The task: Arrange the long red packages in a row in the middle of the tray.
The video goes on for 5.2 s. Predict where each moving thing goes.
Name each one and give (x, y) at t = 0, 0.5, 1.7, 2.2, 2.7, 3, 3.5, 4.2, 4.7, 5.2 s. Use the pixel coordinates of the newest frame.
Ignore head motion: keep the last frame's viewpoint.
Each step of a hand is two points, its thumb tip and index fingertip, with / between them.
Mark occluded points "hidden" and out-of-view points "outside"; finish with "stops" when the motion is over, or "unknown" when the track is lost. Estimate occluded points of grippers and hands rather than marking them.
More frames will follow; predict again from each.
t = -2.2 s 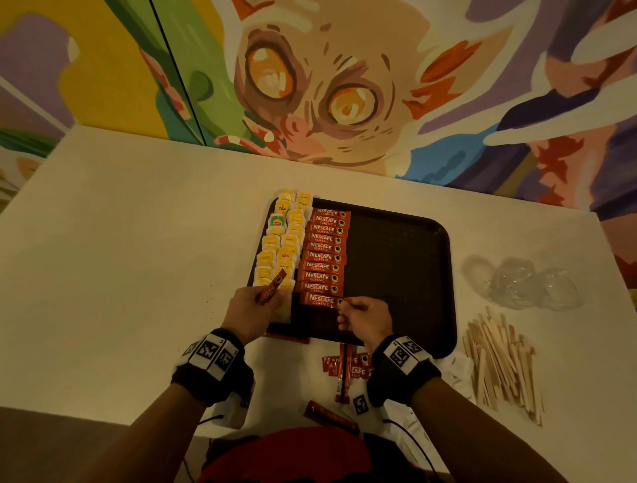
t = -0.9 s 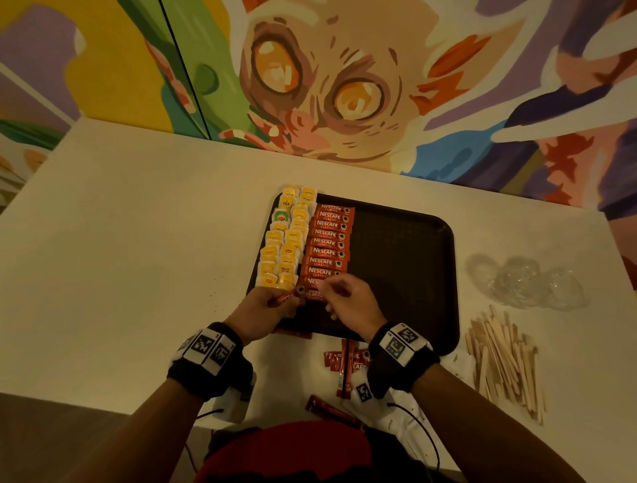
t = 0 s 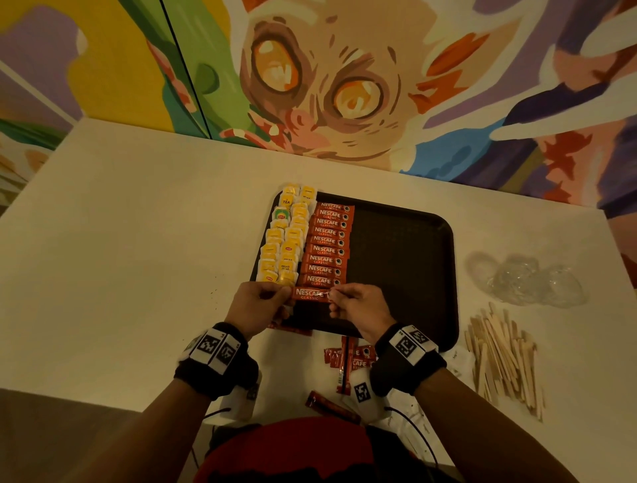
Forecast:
red Nescafe stick: (312, 294) (318, 306) stops
red Nescafe stick: (293, 330) (293, 330) (295, 344) (303, 347) (299, 341) (289, 329) (269, 317) (272, 316) (272, 317) (297, 353)
red Nescafe stick: (345, 365) (345, 365) (345, 365) (344, 368) (336, 346) (319, 354) (307, 327) (319, 316) stops
left hand: (288, 287)/(292, 297) (279, 329)/(284, 325) (295, 343)/(297, 334) (294, 343)/(299, 342) (302, 335)/(307, 342) (301, 326)/(307, 336) (286, 311)/(288, 316) (283, 312)/(284, 324) (283, 316)/(284, 327) (313, 357)/(312, 356)
right hand: (331, 294)/(330, 290) (334, 307)/(335, 305) (343, 324)/(347, 323) (328, 356)/(349, 352) (327, 349)/(325, 340) (324, 357)/(319, 355) (319, 342)/(318, 332) (337, 314)/(340, 308) (328, 317)/(338, 314) (339, 339)/(341, 331)

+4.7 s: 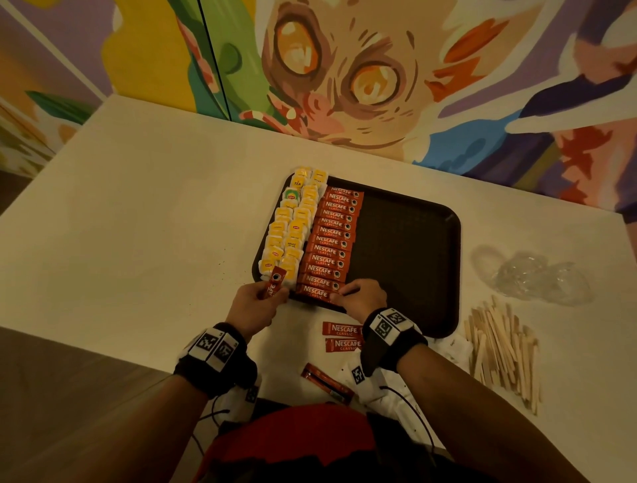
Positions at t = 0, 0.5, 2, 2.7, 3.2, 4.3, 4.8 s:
red Nescafe stick: (275, 282) (296, 317) hidden (279, 248) (261, 217) (273, 205) (273, 194)
red Nescafe stick: (343, 330) (343, 330) (340, 288) (322, 272) (324, 213) (343, 188) (344, 184)
red Nescafe stick: (344, 346) (344, 346) (332, 292) (308, 278) (295, 233) (304, 213) (304, 200)
red Nescafe stick: (327, 383) (327, 383) (308, 327) (292, 251) (277, 218) (285, 207) (285, 197)
left hand: (286, 287)/(286, 297) (312, 328)/(311, 327) (309, 328)/(304, 333) (307, 255)/(306, 251) (293, 218)/(292, 233) (297, 206)/(300, 219) (294, 192)/(304, 209)
right hand: (330, 294)/(340, 292) (339, 314)/(341, 307) (335, 292)/(335, 291) (318, 278)/(312, 271) (343, 228)/(341, 218) (365, 188)/(374, 188) (335, 183)/(336, 185)

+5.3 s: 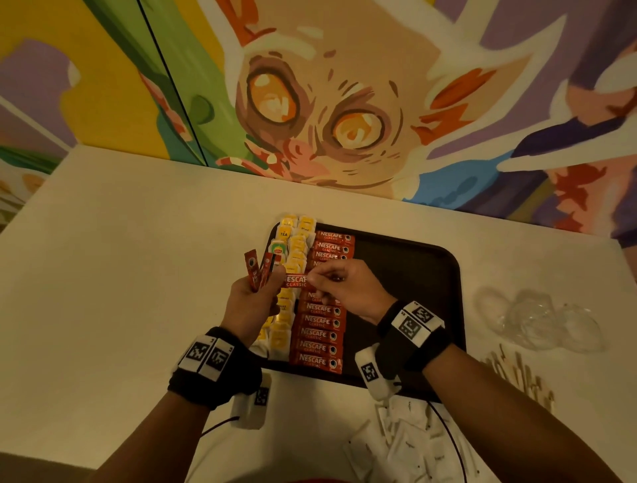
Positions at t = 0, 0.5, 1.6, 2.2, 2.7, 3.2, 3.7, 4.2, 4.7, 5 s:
red Nescafe stick: (253, 269) (263, 270) (257, 271) (260, 270) (278, 279) (276, 288) (283, 301) (285, 300) (268, 285) (266, 289)
red Nescafe stick: (296, 280) (312, 269) (331, 244) stops
red Nescafe stick: (268, 268) (276, 269) (270, 270) (273, 268) (299, 286) (309, 296) (308, 304) (315, 299) (305, 319) (302, 312)
left hand: (282, 265)/(288, 283) (279, 266)/(290, 283) (270, 265)/(285, 283) (272, 272)/(288, 284) (294, 280)/(303, 298) (293, 294)/(296, 310) (292, 302)/(308, 312) (292, 299)/(304, 292) (292, 285)/(298, 291) (294, 296)/(296, 306)
right hand: (311, 279)/(308, 276) (336, 273)/(332, 268) (342, 244)/(353, 243) (349, 243)/(360, 242) (305, 272)/(299, 272) (322, 286)/(317, 283) (315, 309)/(318, 286) (303, 310)/(304, 297) (305, 308)/(299, 305) (309, 307)/(308, 297)

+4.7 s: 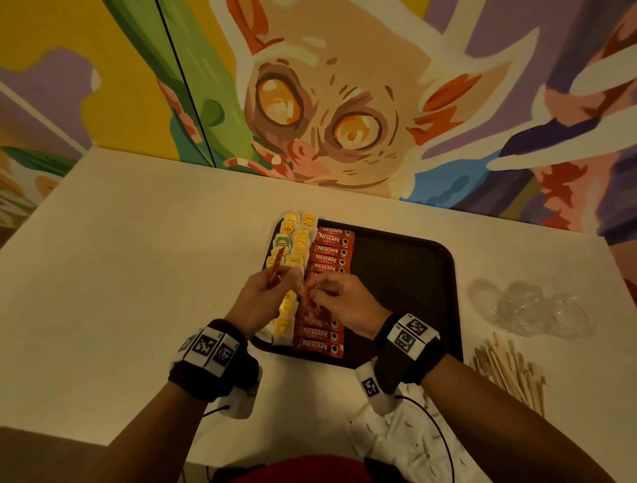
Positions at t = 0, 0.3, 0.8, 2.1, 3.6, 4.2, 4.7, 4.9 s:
red Nescafe stick: (275, 268) (273, 272) (289, 277) (271, 271) (299, 263) (295, 267) (306, 265) (329, 262)
red Nescafe stick: (309, 300) (306, 293) (314, 289) (331, 249) stops
left hand: (297, 268)/(302, 275) (298, 279)/(300, 289) (308, 280)/(303, 297) (284, 271)/(291, 285) (293, 270)/(298, 266) (281, 255)/(284, 254) (282, 261)/(285, 259) (283, 267)/(286, 266)
right hand: (309, 291)/(303, 288) (313, 289)/(311, 280) (321, 281)/(322, 274) (348, 246)/(351, 250) (318, 252)/(312, 249) (315, 255)/(312, 257) (327, 269)/(325, 264) (345, 266)/(344, 265)

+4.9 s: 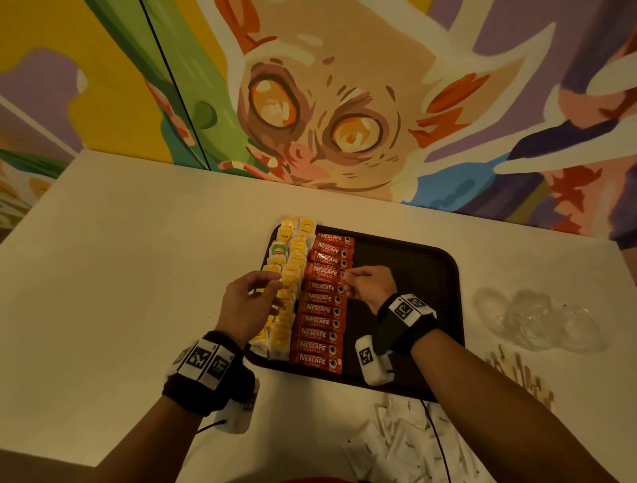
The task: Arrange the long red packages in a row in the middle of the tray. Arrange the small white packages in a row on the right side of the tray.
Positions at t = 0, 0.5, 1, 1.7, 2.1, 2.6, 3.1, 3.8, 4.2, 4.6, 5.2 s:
small white sugar packet: hidden hidden hidden hidden hidden hidden (409, 425) (390, 348) (381, 276) (372, 259) (364, 255)
small white sugar packet: hidden hidden hidden hidden hidden hidden hidden (363, 369) (344, 330) (342, 316) (341, 313)
small white sugar packet: hidden hidden hidden hidden hidden hidden hidden (360, 379) (341, 340) (339, 324) (338, 320)
left hand: (277, 281)/(281, 279) (278, 285)/(282, 284) (275, 287)/(282, 286) (284, 304)/(289, 307) (337, 390)/(342, 380) outside/(375, 416) (372, 454)/(362, 442) (357, 367)/(352, 348) (339, 329)/(334, 313) (337, 315)/(333, 300) (335, 310)/(332, 297)
right hand: (343, 276)/(342, 275) (343, 269)/(348, 270) (339, 265)/(347, 270) (349, 254)/(355, 255) (385, 334)/(380, 329) (405, 468)/(404, 419) (401, 431)/(403, 418) (394, 354)/(399, 331) (393, 283)/(394, 262) (379, 266)/(383, 256) (368, 266)/(379, 259)

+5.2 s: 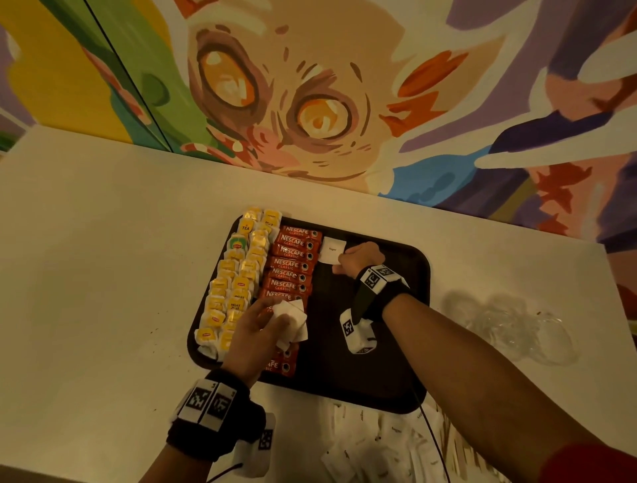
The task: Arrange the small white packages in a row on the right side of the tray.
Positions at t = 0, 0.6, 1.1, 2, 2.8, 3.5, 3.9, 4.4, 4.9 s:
small white sugar packet: (293, 317) (294, 310) (308, 305) (355, 254) stops
small white sugar packet: (289, 325) (290, 319) (298, 316) (294, 319) (306, 369) (314, 414) (318, 443) (315, 388) (321, 296)
small white sugar packet: hidden hidden hidden hidden hidden (357, 425) (343, 420) (352, 348) (359, 290)
left hand: (287, 314)/(285, 299) (283, 308)/(284, 289) (291, 302)/(295, 285) (286, 308)/(280, 297) (303, 357)/(316, 360) (340, 414)/(332, 404) (326, 418)/(327, 424) (316, 376)/(321, 379) (319, 294)/(310, 285)
right hand: (335, 263)/(348, 255) (337, 255)/(340, 252) (318, 316)/(315, 298) (357, 264)/(363, 261) (356, 357)/(357, 352) (350, 424)/(374, 431) (344, 416)/(352, 419) (351, 350)/(351, 339) (362, 287)/(369, 278)

